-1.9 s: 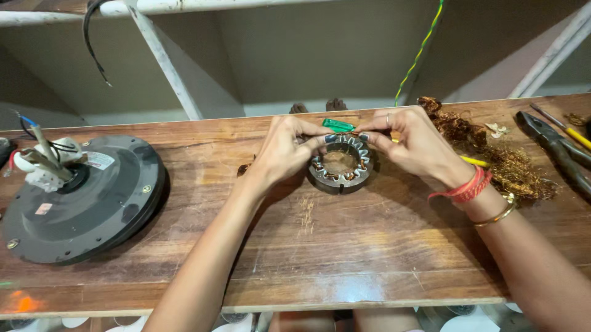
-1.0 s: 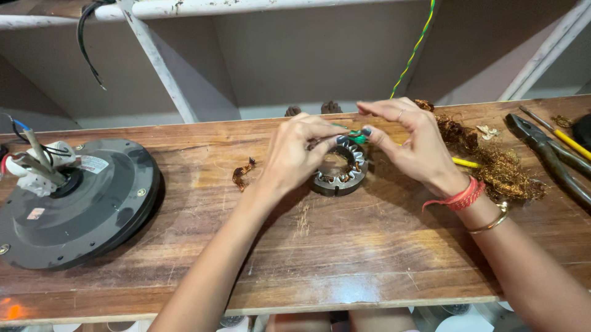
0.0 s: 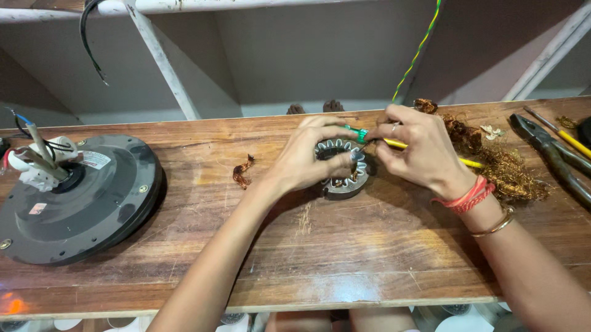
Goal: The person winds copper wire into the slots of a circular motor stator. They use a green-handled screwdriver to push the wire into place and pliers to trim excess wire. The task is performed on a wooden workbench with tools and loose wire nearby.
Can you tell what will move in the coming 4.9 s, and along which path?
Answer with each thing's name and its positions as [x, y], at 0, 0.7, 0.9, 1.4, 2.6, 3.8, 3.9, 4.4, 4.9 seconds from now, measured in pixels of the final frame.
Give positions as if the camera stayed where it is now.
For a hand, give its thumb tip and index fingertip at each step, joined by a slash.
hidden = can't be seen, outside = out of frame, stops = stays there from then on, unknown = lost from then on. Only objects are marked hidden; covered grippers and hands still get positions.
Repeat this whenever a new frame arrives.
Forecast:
left hand: [351, 165]/[356, 136] [339, 170]/[349, 159] [335, 168]/[348, 158] [337, 168]/[350, 157] [340, 167]/[350, 153] [353, 152]/[350, 155] [358, 156]/[353, 155] [354, 162]/[358, 150] [357, 184]/[362, 157]
right hand: [382, 144]/[373, 135] [373, 150]/[353, 138] [371, 150]/[342, 132] [367, 143]/[357, 120] [366, 150]/[356, 142] [366, 155]/[356, 145] [368, 154]/[358, 145] [372, 150]/[358, 141] [368, 160]/[361, 148]

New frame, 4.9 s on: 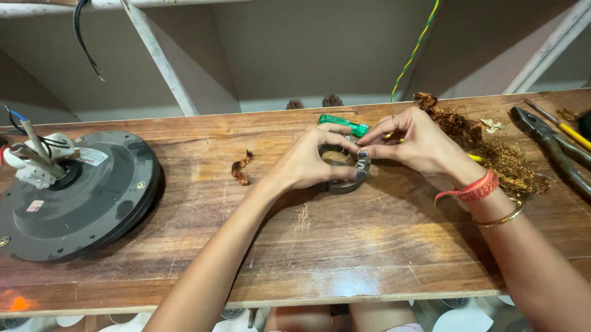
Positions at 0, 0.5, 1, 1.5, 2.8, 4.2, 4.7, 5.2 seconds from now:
left hand: [356, 180]/[361, 153] [352, 186]/[352, 150] [353, 186]/[352, 156] [351, 184]/[354, 157] [339, 197]/[347, 125] [322, 161]/[324, 108] [314, 177]/[326, 117] [247, 160]/[238, 143]
right hand: [367, 155]/[360, 144] [369, 151]/[358, 140] [371, 155]/[355, 145] [366, 153]/[351, 143] [367, 161]/[358, 158] [366, 137]/[363, 151] [359, 159]/[353, 147] [370, 128]/[367, 115]

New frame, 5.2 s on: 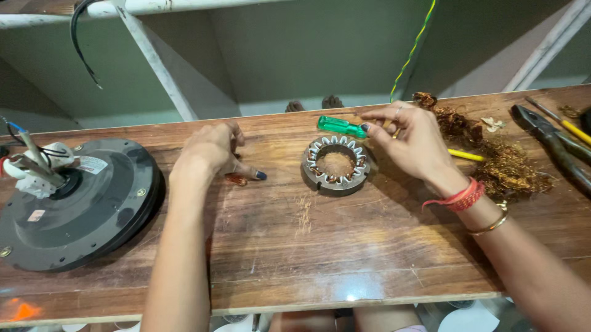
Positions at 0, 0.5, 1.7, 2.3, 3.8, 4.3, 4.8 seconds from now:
small curled copper wire bundle: [236, 175] [290, 116] [342, 134] [345, 123] [338, 125] [345, 129] [346, 135]
left hand: [247, 165]/[238, 148] [285, 101]/[279, 92] [332, 124]/[335, 128] [337, 128]/[337, 120] [321, 116]/[325, 110] [333, 132]/[337, 115] [328, 127]/[326, 127]
right hand: [370, 130]/[366, 117] [377, 108]/[370, 97] [359, 134]/[356, 126] [353, 138]/[347, 132] [360, 132]/[345, 122] [358, 137]/[348, 125] [358, 139]/[358, 128]

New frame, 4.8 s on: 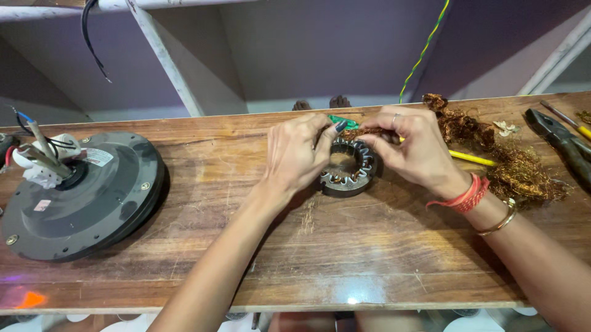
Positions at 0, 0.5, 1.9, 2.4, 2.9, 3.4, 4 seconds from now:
left hand: [334, 126]/[332, 125] [332, 116]/[341, 130] [351, 144]/[359, 114] [353, 146]/[361, 118] [354, 149]/[363, 121] [350, 142]/[355, 114] [353, 139]/[353, 113]

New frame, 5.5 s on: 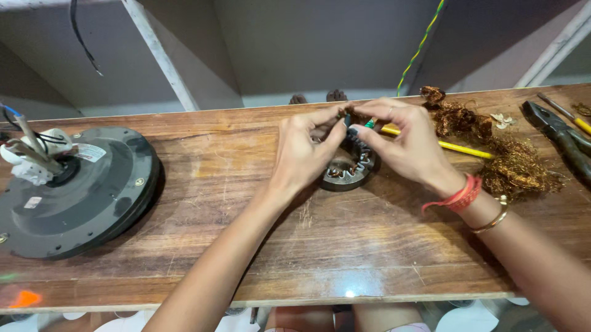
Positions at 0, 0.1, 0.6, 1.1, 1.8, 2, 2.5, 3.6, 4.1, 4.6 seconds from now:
small curled copper wire bundle: [348, 113] [349, 114] [351, 112] [351, 115] [358, 132] [362, 123] [326, 117] [352, 137] [342, 130] [351, 133]
dark tangled copper wire clump: [461, 121] [461, 121] [461, 121] [461, 121] [404, 107] [404, 100] [436, 100] [464, 122] stops
left hand: [340, 122]/[344, 102] [346, 125]/[349, 105] [349, 128]/[345, 120] [347, 122]/[347, 120] [349, 133]/[350, 125] [347, 129]/[349, 126] [323, 120]/[324, 127] [326, 141]/[337, 125] [332, 126]/[338, 140] [335, 141]/[342, 129]
right hand: [359, 130]/[355, 110] [359, 130]/[356, 115] [364, 121]/[358, 111] [359, 130]/[354, 118] [409, 91]/[402, 87] [412, 88]/[405, 85] [447, 82]/[436, 80] [363, 152]/[348, 128] [373, 134]/[356, 123] [367, 140]/[357, 129]

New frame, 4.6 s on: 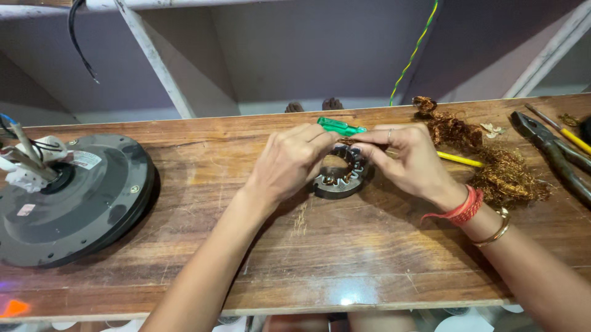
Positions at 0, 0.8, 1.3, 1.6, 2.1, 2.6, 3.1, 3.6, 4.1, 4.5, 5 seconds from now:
small curled copper wire bundle: [344, 140] [343, 137] [337, 140] [358, 130] [349, 141] [352, 135] [339, 137] [344, 140] [348, 143] [343, 147] [341, 138]
left hand: [329, 148]/[336, 136] [328, 141]/[339, 127] [324, 138]/[323, 150] [337, 149]/[342, 126] [332, 148]/[340, 139] [330, 139]/[342, 120] [323, 136]/[331, 146] [337, 143]/[337, 130] [331, 138]/[341, 133] [327, 143]/[332, 152] [313, 114]/[306, 94]
right hand: [360, 147]/[351, 137] [366, 145]/[349, 137] [371, 144]/[355, 135] [372, 139]/[364, 133] [372, 148]/[353, 139] [369, 141]/[360, 137] [369, 138]/[361, 132] [359, 148]/[355, 137] [365, 150]/[349, 153] [362, 151]/[361, 145] [368, 149]/[360, 143]

